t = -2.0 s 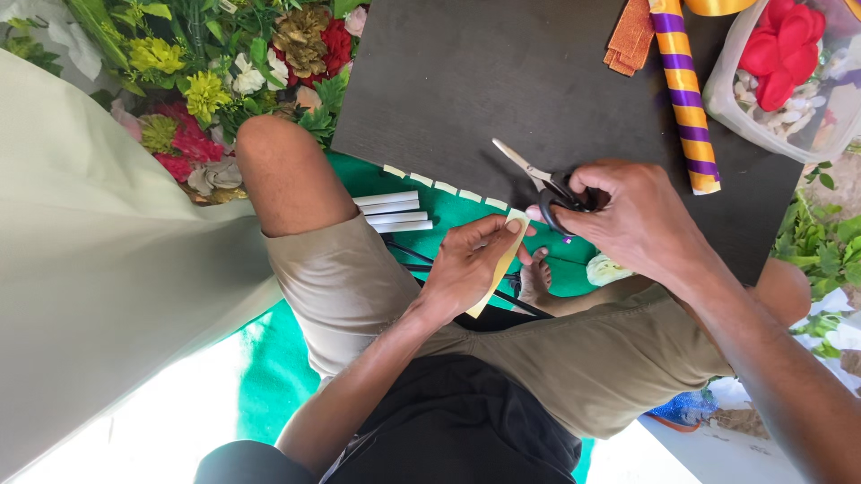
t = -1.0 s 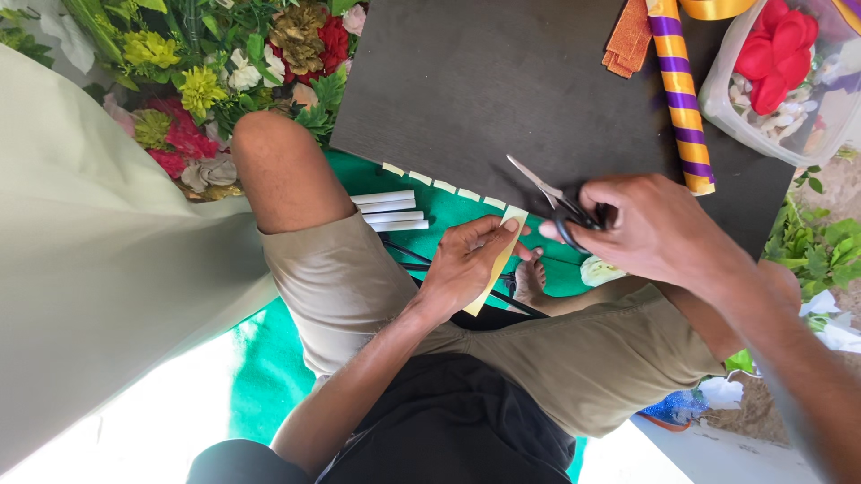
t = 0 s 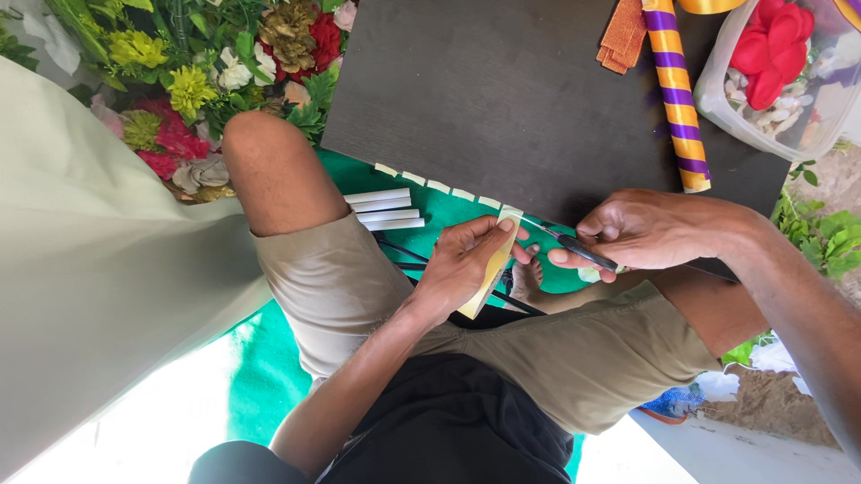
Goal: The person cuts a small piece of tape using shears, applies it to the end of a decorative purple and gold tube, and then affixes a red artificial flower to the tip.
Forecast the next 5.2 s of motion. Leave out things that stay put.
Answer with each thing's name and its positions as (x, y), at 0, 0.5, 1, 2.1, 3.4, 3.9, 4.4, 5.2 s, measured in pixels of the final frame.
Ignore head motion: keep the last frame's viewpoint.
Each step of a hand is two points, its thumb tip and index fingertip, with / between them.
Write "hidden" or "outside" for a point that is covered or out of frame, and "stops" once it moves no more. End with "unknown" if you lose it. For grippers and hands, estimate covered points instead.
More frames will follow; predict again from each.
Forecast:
black-handled scissors: (565, 241) (567, 241) (566, 241) (581, 201) (564, 190) (612, 259) (591, 250) (595, 250)
yellow tape roll: (488, 266) (490, 266) (489, 268) (518, 270) (519, 268) (520, 270) (519, 270) (516, 277)
left hand: (512, 221)/(528, 242) (513, 220)/(527, 244) (513, 223)/(526, 247) (538, 225)/(554, 243) (543, 226)/(552, 238) (542, 227)/(554, 249) (543, 227)/(554, 249) (541, 234)/(554, 252)
right hand: (553, 261)/(626, 256) (553, 261)/(622, 268) (551, 263)/(624, 254) (589, 227)/(635, 231) (571, 218)/(606, 206) (596, 283)/(668, 256) (584, 270)/(642, 290) (576, 277)/(648, 274)

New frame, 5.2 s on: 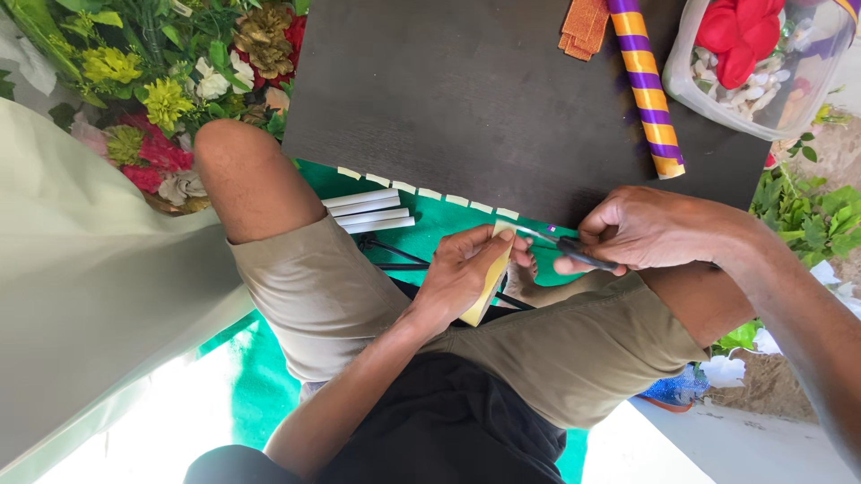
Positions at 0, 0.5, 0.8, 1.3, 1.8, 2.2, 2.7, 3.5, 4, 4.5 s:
black-handled scissors: (565, 245) (723, 217) (709, 201) (683, 197) (689, 193) (695, 189) stops
yellow tape roll: (488, 276) (350, 136) (364, 39) (330, 57) stops
purple and gold striped tube: (644, 78) (644, 78) (644, 78) (644, 78) (640, 63) (609, 16) outside outside outside outside
left hand: (511, 231)/(527, 248) (384, 116)/(384, 100) (406, 17)/outside (448, 45)/outside (610, 85)/(598, 81) outside outside (596, 18)/(591, 37) outside/(514, 8) outside
right hand: (548, 272)/(620, 267) (689, 242)/(738, 273) (687, 216)/(720, 245) (693, 190)/(711, 210) (628, 142)/(650, 139) (556, 138)/(581, 144) (621, 19)/(615, 11) (595, 1)/(586, 3) (579, 11)/outside outside

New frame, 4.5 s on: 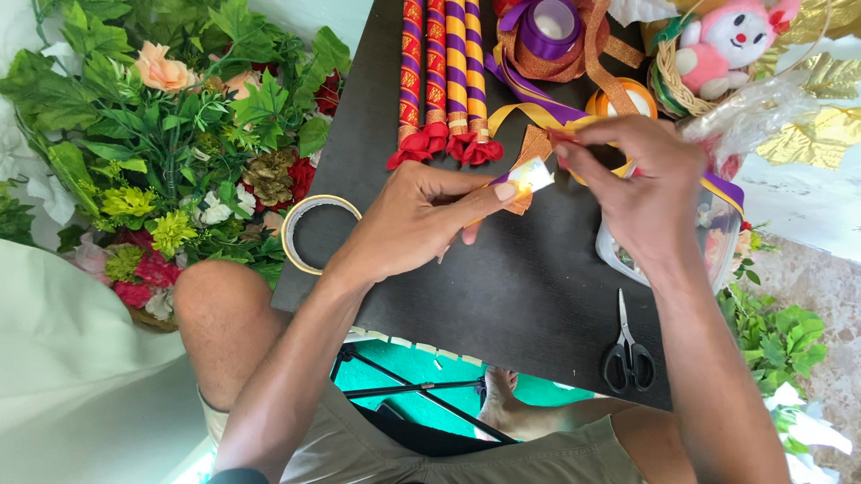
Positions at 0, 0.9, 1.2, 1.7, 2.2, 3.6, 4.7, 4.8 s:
purple and gold striped tube: (457, 208) (474, 251) (475, 250) (475, 250) (482, 249) (442, 254) (458, 269) (459, 267)
copper glitter ribbon strip: (560, 140) (570, 260) (572, 261) (565, 247) (573, 243) (548, 252) (552, 296) (550, 297)
small piece of tape: (471, 360) (471, 360) (471, 360) (471, 360) (471, 360) (470, 360) (580, 295) (576, 291)
left hand: (511, 187)/(528, 203) (559, 234)/(569, 232) (558, 233)/(567, 242) (555, 229)/(567, 237) (568, 240)/(565, 258) (544, 249)/(480, 260) (546, 280)/(483, 291) (547, 282)/(481, 287)
right hand: (554, 144)/(567, 146) (568, 242)/(589, 211) (567, 243)/(584, 205) (557, 245)/(570, 216) (557, 241)/(571, 216) (477, 362)/(476, 366) (593, 302)/(593, 297) (585, 292)/(583, 289)

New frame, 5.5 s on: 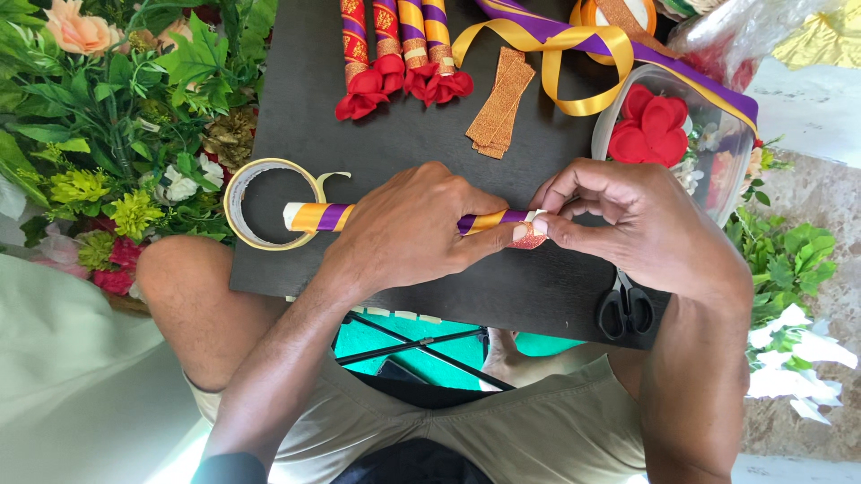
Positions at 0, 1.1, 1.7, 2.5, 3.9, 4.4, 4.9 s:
purple and gold striped tube: (417, 221) (410, 213) (421, 215) (446, 199) (467, 212) (478, 229) (477, 217)
copper glitter ribbon strip: (529, 235) (517, 224) (534, 225) (553, 189) (561, 184) (565, 181) (562, 172)
small piece of tape: (533, 218) (524, 204) (540, 198) (555, 153) (557, 147) hidden hidden
left hand: (529, 226)/(451, 242) (514, 209)/(453, 234) (521, 211)/(502, 217) (533, 167)/(547, 155) (536, 159)/(538, 208) (544, 166)/(532, 234) (531, 139)/(495, 219)
right hand: (540, 237)/(543, 222) (540, 226)/(529, 198) (545, 204)/(535, 179) (553, 171)/(567, 196) (561, 174)/(578, 197) (564, 181)/(558, 167) (563, 176)/(572, 188)

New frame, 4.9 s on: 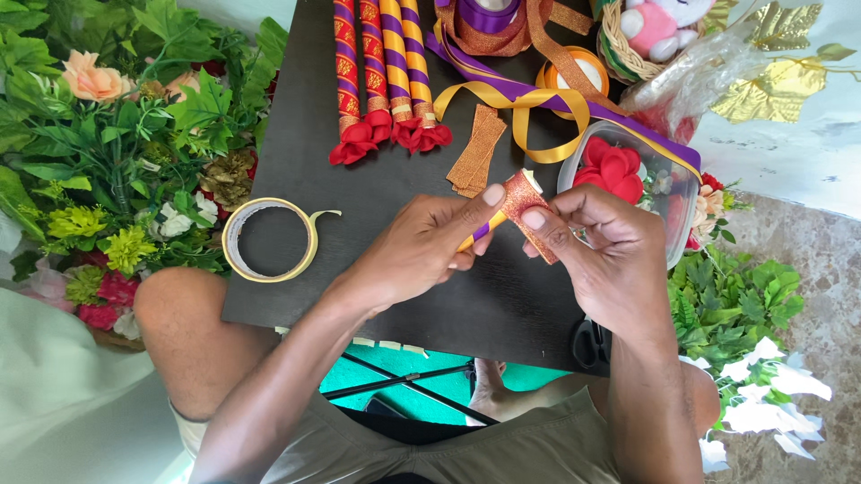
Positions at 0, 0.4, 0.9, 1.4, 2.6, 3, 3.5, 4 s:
purple and gold striped tube: (455, 251) (453, 262) (455, 277) (459, 262) (459, 275) (454, 268) (453, 273) (457, 287)
left hand: (498, 186)/(471, 253) (505, 192)/(477, 265) (510, 204)/(485, 287) (510, 197)/(493, 252) (509, 195)/(513, 275) (506, 193)/(494, 259) (499, 183)/(487, 254) (494, 197)/(478, 268)
right hand: (529, 216)/(538, 227) (534, 216)/(540, 231) (534, 231)/(523, 215) (528, 217)/(532, 236) (526, 221)/(516, 218) (517, 215)/(516, 218) (526, 215)/(527, 228) (525, 227)/(527, 222)

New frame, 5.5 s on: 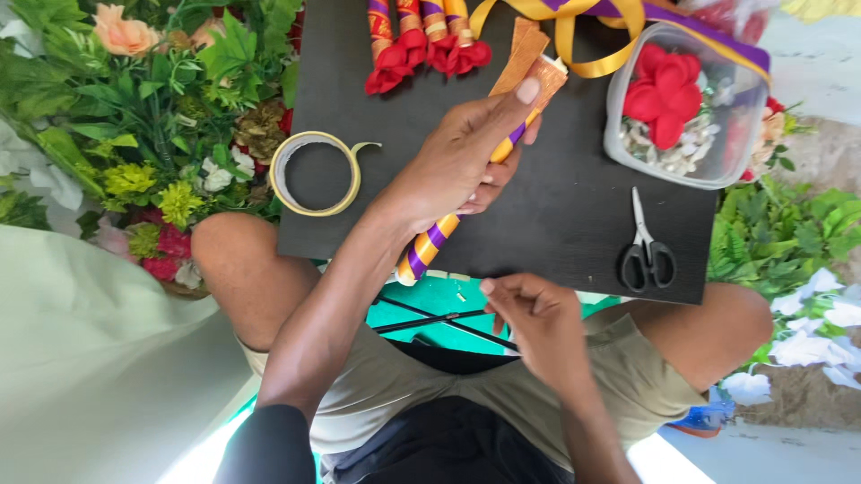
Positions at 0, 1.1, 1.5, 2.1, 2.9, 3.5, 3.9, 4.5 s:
purple and gold striped tube: (482, 171) (486, 240) (497, 246) (498, 247) (501, 248) (498, 253) (493, 254) (460, 182)
copper glitter ribbon strip: (545, 81) (515, 147) (515, 159) (517, 161) (523, 165) (522, 168) (523, 169) (363, 140)
small piece of tape: (460, 277) (542, 169) (527, 164) (526, 169) hidden hidden hidden hidden
left hand: (536, 82)/(520, 143) (503, 153)/(521, 193) (508, 162)/(525, 198) (509, 166)/(525, 203) (515, 172)/(527, 207) (517, 170)/(530, 214) (514, 165)/(532, 215) (348, 147)/(423, 165)
right hand: (486, 286)/(484, 299) (547, 177)/(551, 174) (534, 169)/(532, 171) (531, 173)/(531, 175) (526, 173)/(532, 177) (523, 179)/(523, 163) (533, 179)/(519, 169) (535, 218)/(527, 194)

